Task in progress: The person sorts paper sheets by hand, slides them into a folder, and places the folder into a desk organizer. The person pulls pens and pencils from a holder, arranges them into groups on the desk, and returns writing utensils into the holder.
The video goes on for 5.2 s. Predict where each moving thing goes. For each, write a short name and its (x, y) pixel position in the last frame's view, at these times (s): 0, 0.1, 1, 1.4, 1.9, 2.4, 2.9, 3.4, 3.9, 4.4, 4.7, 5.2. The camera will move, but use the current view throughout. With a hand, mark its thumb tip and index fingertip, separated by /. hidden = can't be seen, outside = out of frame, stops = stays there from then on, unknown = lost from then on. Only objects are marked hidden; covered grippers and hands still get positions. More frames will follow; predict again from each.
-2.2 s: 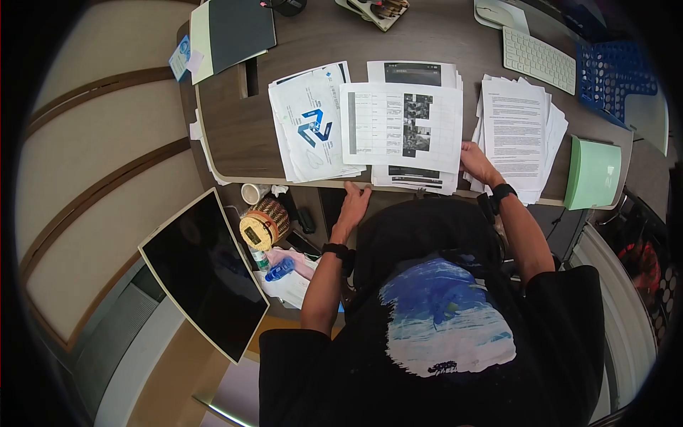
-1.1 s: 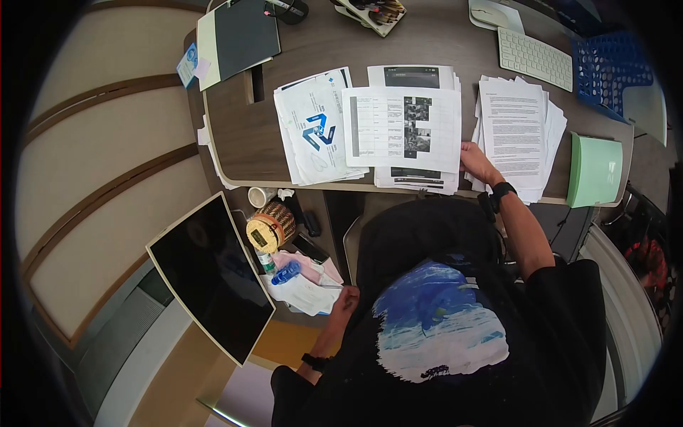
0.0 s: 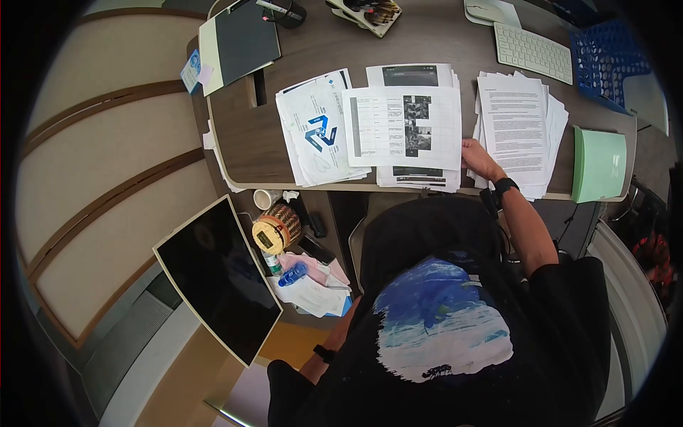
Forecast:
left hand: (358, 327)/(359, 313) (359, 326)/(360, 311) (365, 317)/(366, 299) (349, 278)/(351, 265) (315, 187)/(305, 182) (314, 158)/(298, 161) (309, 159)/(302, 163) (312, 164)/(301, 161) (314, 167)/(301, 161) (315, 172)/(300, 161) stops

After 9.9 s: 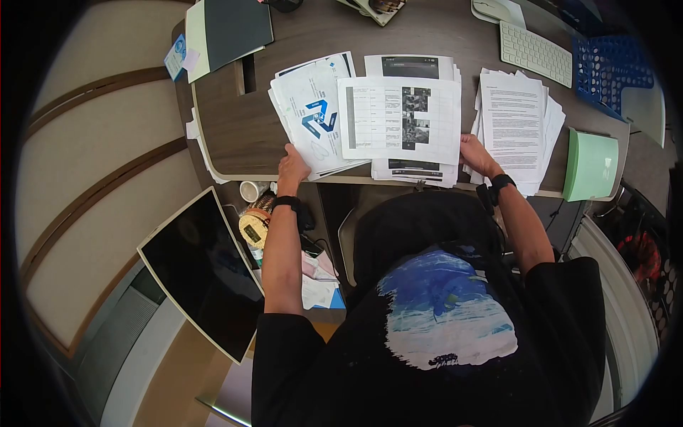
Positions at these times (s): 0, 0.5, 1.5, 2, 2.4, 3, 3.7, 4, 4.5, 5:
paper stack with blue triangle logo: (317, 115) (317, 116) (317, 115) (317, 115) (339, 118) stops
left hand: (303, 165)/(291, 152) (304, 165)/(290, 152) (303, 165)/(291, 151) (303, 165)/(290, 152) (299, 166)/(291, 159) (339, 154)/(329, 148) (347, 152)/(338, 147) (349, 151)/(344, 150) stops

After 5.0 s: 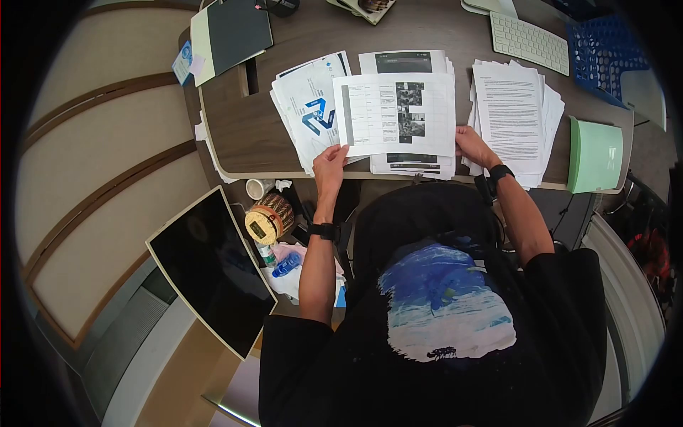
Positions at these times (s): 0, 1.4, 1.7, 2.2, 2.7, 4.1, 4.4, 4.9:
sheet with table, gray header and photos: (394, 113) (388, 116) (373, 115) (393, 112) (386, 115) (342, 102) (318, 114) (335, 113)
sheet with dark phone screenshot: (403, 63) (403, 63) (421, 106) (438, 68) (451, 109) (484, 101) (506, 119) (501, 131)
left hand: (346, 147)/(341, 147) (339, 150)/(335, 149) (325, 154)/(319, 153) (335, 147)/(333, 143) (325, 147)/(323, 141) (282, 94)/(283, 90) (260, 100)/(265, 100) (336, 94)/(332, 72)
right hand: (445, 132)/(439, 139) (444, 128)/(442, 140) (450, 126)/(449, 139) (469, 125)/(465, 136) (470, 139)/(481, 143) (504, 155)/(499, 152) (511, 174)/(509, 167) (509, 185)/(507, 179)

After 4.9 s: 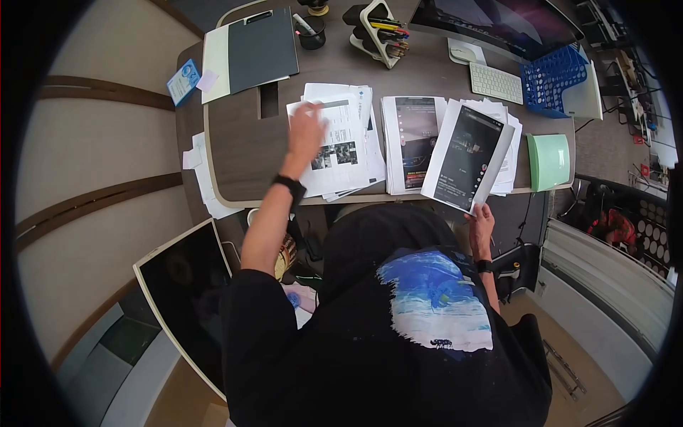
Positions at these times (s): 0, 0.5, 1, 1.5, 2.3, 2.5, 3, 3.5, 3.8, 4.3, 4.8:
sheet with table, gray header and photos: (328, 145) (323, 149) (325, 141) (313, 137) stops
sheet with dark phone screenshot: (468, 157) (462, 166) (446, 149) (362, 136) (354, 147) (399, 152) stops
sheet with car screenshot: (414, 143) (414, 143) (414, 143) (414, 143) (455, 146) (466, 151) (472, 149) (488, 161) (506, 173) (384, 157) (396, 156)
sheet with cafe photo: hidden hidden hidden hidden hidden hidden (478, 126) (478, 126) (478, 126) (478, 126) (459, 154)
left hand: (326, 129)/(324, 109) (345, 195)/(347, 172) (348, 178)/(342, 168) (345, 162)/(343, 164) (338, 183)/(330, 182) (376, 181)/(360, 180) (584, 380)/(546, 382) (473, 178)/(482, 155) (390, 162)/(380, 149) (326, 177)/(318, 180) (350, 191)/(344, 180)
right hand: (477, 203)/(475, 198) (474, 210)/(471, 205) (463, 193)/(461, 187) (417, 166)/(416, 163) (450, 173)/(455, 172) (461, 172)/(463, 169) (474, 163)/(470, 158) (473, 155)/(468, 147) (458, 147)/(454, 136) (447, 171)/(457, 168) (444, 177)/(455, 179)

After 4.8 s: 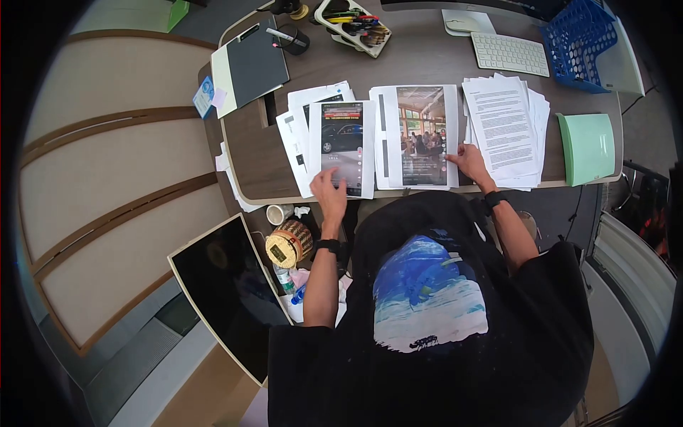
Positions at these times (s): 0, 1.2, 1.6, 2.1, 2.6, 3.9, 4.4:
sheet with car screenshot: (341, 148) (317, 137) (317, 137) hidden hidden hidden hidden
sheet with cafe photo: (422, 136) (388, 131) (342, 144) (339, 146) (338, 146) hidden hidden
sheet with two purple-gray pictures: hidden (432, 120) (432, 120) (429, 131) (432, 135) (341, 151) (337, 148)
sheet with table and photos: hidden hidden hidden hidden hidden (424, 137) (409, 125)
left hand: (342, 179)/(335, 169) (366, 166)/(365, 165) (325, 173)/(321, 172) (330, 176)/(314, 169) (349, 175)/(343, 166) (318, 177)/(308, 177) (373, 166)/(371, 164)
right hand: (445, 157)/(459, 159) (431, 147)/(431, 148) (441, 148)/(457, 145) (451, 149)/(463, 150) (459, 146)/(468, 145) (453, 145)/(461, 146) (449, 134)/(448, 135)

